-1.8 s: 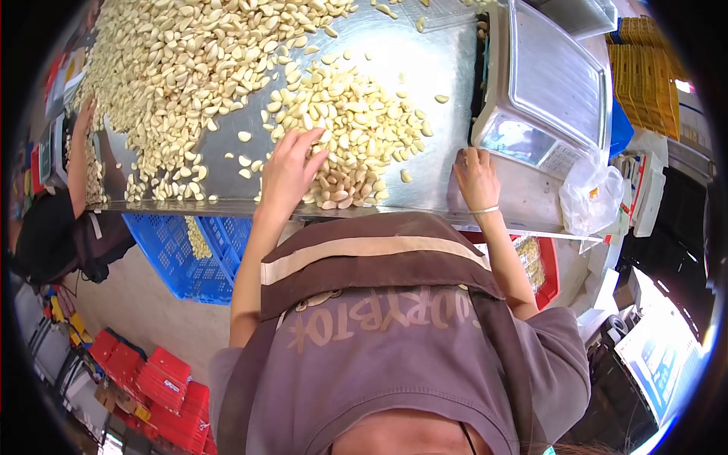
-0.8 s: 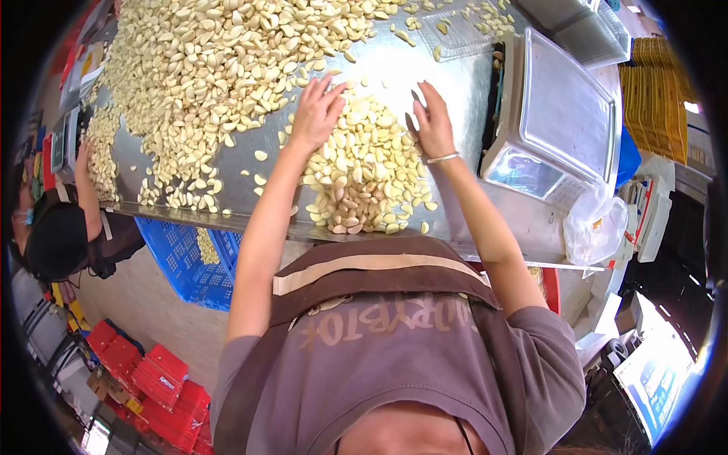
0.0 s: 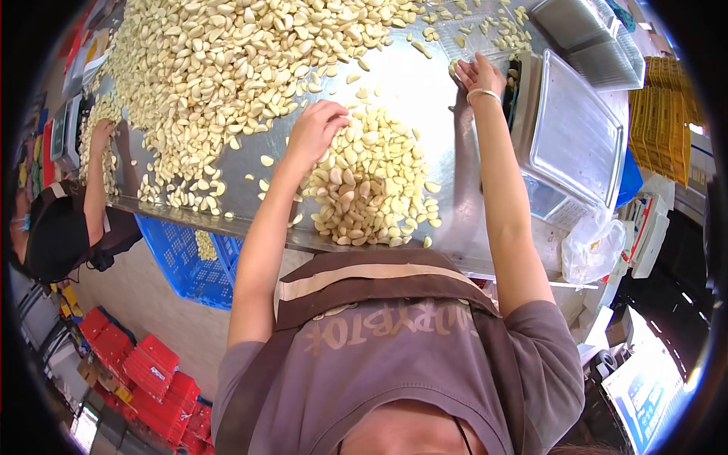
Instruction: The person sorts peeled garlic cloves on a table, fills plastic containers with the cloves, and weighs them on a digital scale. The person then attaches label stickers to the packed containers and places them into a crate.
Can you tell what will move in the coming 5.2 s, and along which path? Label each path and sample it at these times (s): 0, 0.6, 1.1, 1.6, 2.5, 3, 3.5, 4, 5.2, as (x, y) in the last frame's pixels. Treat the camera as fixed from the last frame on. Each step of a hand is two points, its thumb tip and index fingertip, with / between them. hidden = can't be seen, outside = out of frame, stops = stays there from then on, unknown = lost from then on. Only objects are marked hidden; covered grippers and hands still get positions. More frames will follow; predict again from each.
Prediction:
clear plastic clamshell container: (469, 43) (406, 39) (237, 89) (273, 119) (413, 59) (411, 94) (398, 112) stops
small heap of peeled garlic cloves: (370, 176) (363, 174) (363, 174) (363, 174) (370, 185) (366, 170) (376, 167) (379, 209) (379, 209)
left hand: (342, 119)/(342, 112) (174, 207)/(161, 198) (225, 167)/(203, 143) (260, 185)/(242, 162) (331, 171)/(291, 120) (338, 217)/(325, 151) (393, 160)/(365, 100) (334, 138)/(326, 129) (343, 105)/(339, 90)
right hand: (477, 51)/(476, 61) (406, 113)/(407, 116) (443, 118)/(440, 108) (429, 22)/(433, 18) (430, 97)/(428, 91) (423, 116)/(421, 110) (409, 151)/(408, 138) (435, 174)/(429, 168) (447, 108)/(454, 90)

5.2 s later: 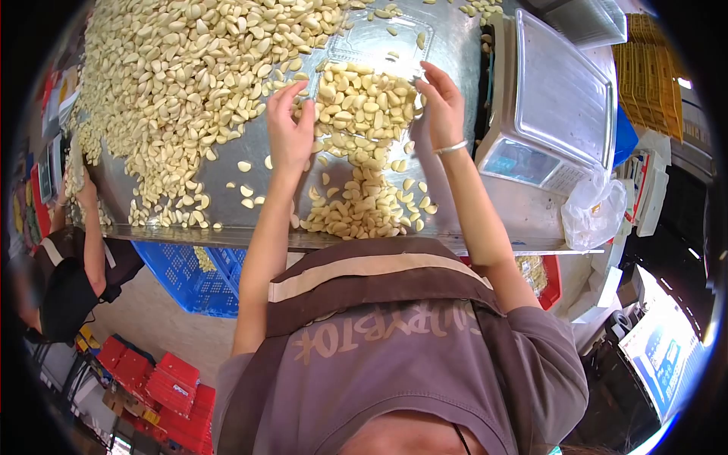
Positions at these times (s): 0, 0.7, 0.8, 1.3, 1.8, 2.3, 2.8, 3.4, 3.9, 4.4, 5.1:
clear plastic clamshell container: (366, 97) (362, 98) (364, 93) (563, 101) (576, 115) (576, 115) (581, 114) stops
left hand: (307, 99)/(302, 84) (304, 110)/(298, 93) (300, 100)/(292, 76) (532, 59)/(529, 38) (476, 78)/(475, 64) (529, 74)/(531, 58) (555, 82)/(566, 77) (550, 80)/(563, 76) (561, 82)/(565, 67) (373, 165)/(375, 141) (562, 90)/(563, 78)
right hand: (418, 83)/(424, 64) (430, 69)/(430, 60) (453, 76)/(451, 66) (610, 138)/(606, 129) (594, 173)/(596, 166) (586, 163)/(596, 159) (585, 148)/(594, 146) (585, 167)/(593, 164) (588, 176)/(595, 172) (591, 175)/(599, 170) (592, 183)/(598, 180)

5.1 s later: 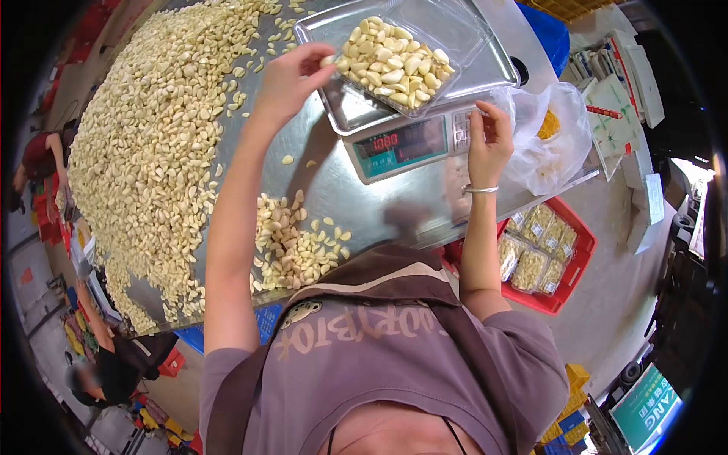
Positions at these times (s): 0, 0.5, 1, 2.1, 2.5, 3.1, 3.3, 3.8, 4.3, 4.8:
clear plastic clamshell container: (398, 63) (398, 63) (386, 61) (384, 51) (387, 39) (377, 101) (383, 134) (438, 183) (461, 254) (558, 278)
left hand: (332, 68)/(331, 54) (236, 185)/(233, 164) (324, 25)/(334, 43) (354, 81)/(361, 81) (401, 38)/(400, 57) (329, 108)/(376, 99) (337, 133)/(390, 126) (388, 165)/(427, 165) (473, 237)/(469, 226) (497, 276)/(512, 258)
right hand: (475, 114)/(480, 105) (466, 79)/(485, 63) (475, 70)/(465, 57) (541, 101)/(545, 97) (521, 139)/(527, 135) (552, 134)/(551, 127) (558, 133)/(557, 125) (464, 197)/(458, 183) (562, 315)/(570, 283) (563, 283)/(567, 284)

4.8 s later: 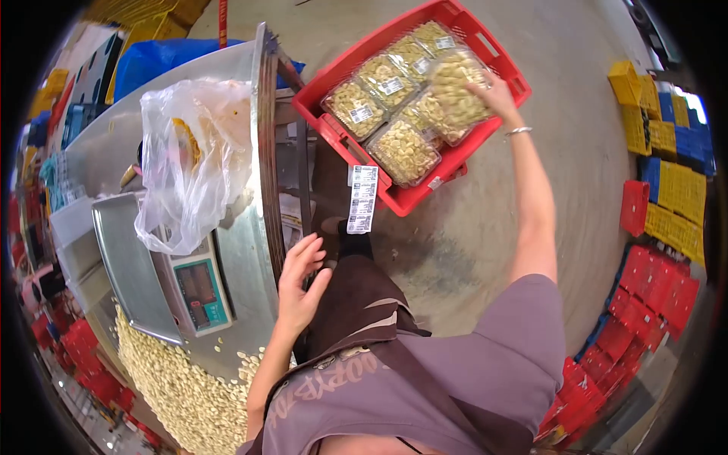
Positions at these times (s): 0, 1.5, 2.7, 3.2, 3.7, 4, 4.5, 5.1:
small heap of peeled garlic cloves: (278, 365) (278, 365) (264, 396) (263, 409) (263, 419) (263, 426) (257, 439) (257, 439)
handful of peeled garlic cloves: hidden hidden hidden hidden (267, 415) (286, 416) (283, 399) (281, 426)
left hand: (329, 274)/(318, 240) (239, 414)/(240, 415) (270, 405)/(268, 408) (265, 406)/(262, 406) (264, 414)/(261, 412) (277, 413)/(281, 410) (288, 394)/(286, 397) (279, 420)/(275, 418)
right hand: (466, 86)/(477, 75) (195, 392)/(196, 389) (243, 397)/(239, 399) (254, 404)/(250, 405) (265, 402)/(258, 403) (261, 405)/(256, 404) (260, 397)/(256, 394) (281, 427)/(274, 431)

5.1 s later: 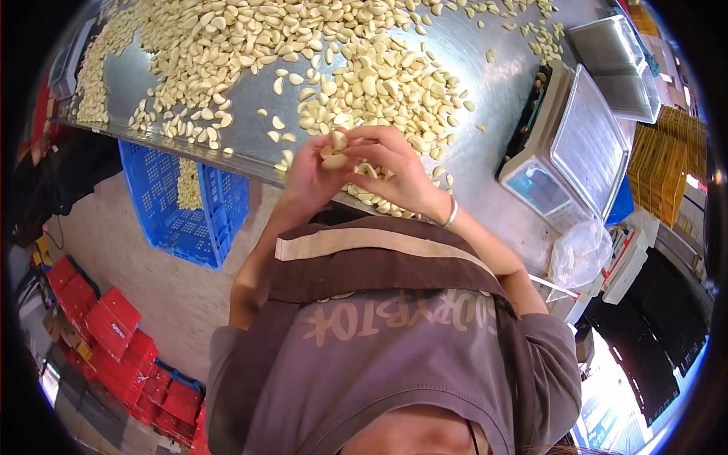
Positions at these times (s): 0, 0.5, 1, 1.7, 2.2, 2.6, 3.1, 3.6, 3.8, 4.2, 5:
small heap of peeled garlic cloves: (381, 114) (373, 126) (375, 122) (376, 127) (388, 130) (393, 139) (388, 146) (399, 144) stops
peeled garlic clove: hidden hidden hidden hidden hidden hidden hidden (473, 97) (437, 121) (162, 125) hidden
left hand: (331, 136)/(344, 135) (170, 167)/(153, 164) (309, 110)/(309, 101) (149, 184)/(136, 182) (366, 104)/(365, 70) (385, 127)/(382, 113) (393, 73)/(396, 68) (427, 122)/(428, 113) (435, 125)/(437, 118) (161, 141)/(159, 134) (424, 71)/(420, 71)
right hand: (357, 170)/(353, 152) (365, 107)/(362, 98) (363, 119)/(372, 107) (379, 53)/(383, 28) (387, 185)/(368, 142) (420, 133)/(419, 115) (413, 94)/(416, 88) (472, 104)/(475, 99) (439, 134)/(441, 125) (460, 105)/(462, 100) (469, 111)/(469, 108)

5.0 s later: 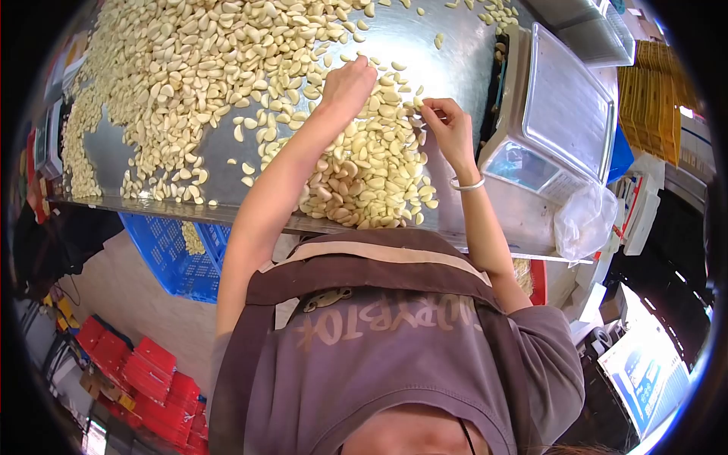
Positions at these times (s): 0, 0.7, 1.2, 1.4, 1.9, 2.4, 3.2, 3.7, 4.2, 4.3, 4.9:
small heap of peeled garlic cloves: (366, 157) (366, 157) (366, 157) (366, 157) (366, 157) (366, 157) (345, 158) (351, 148) (355, 147) (357, 149) (343, 150)
left hand: (370, 79)/(367, 80) (351, 98)/(356, 93) (374, 134)/(381, 133) (404, 128)/(405, 123) (407, 123)/(417, 124) (339, 141)/(348, 150) (148, 230)/(146, 233) (327, 201)/(342, 170) (346, 184)/(345, 157) (355, 166)/(355, 145) (176, 177)/(165, 177)
right hand: (424, 109)/(424, 105) (437, 79)/(435, 73) (431, 142)/(434, 132) (424, 145)/(427, 135) (436, 144)/(437, 135) (404, 147)/(405, 130) (376, 228)/(353, 210) (369, 230)/(345, 209) (393, 198)/(380, 178) (399, 174)/(392, 155) (358, 177)/(354, 137)

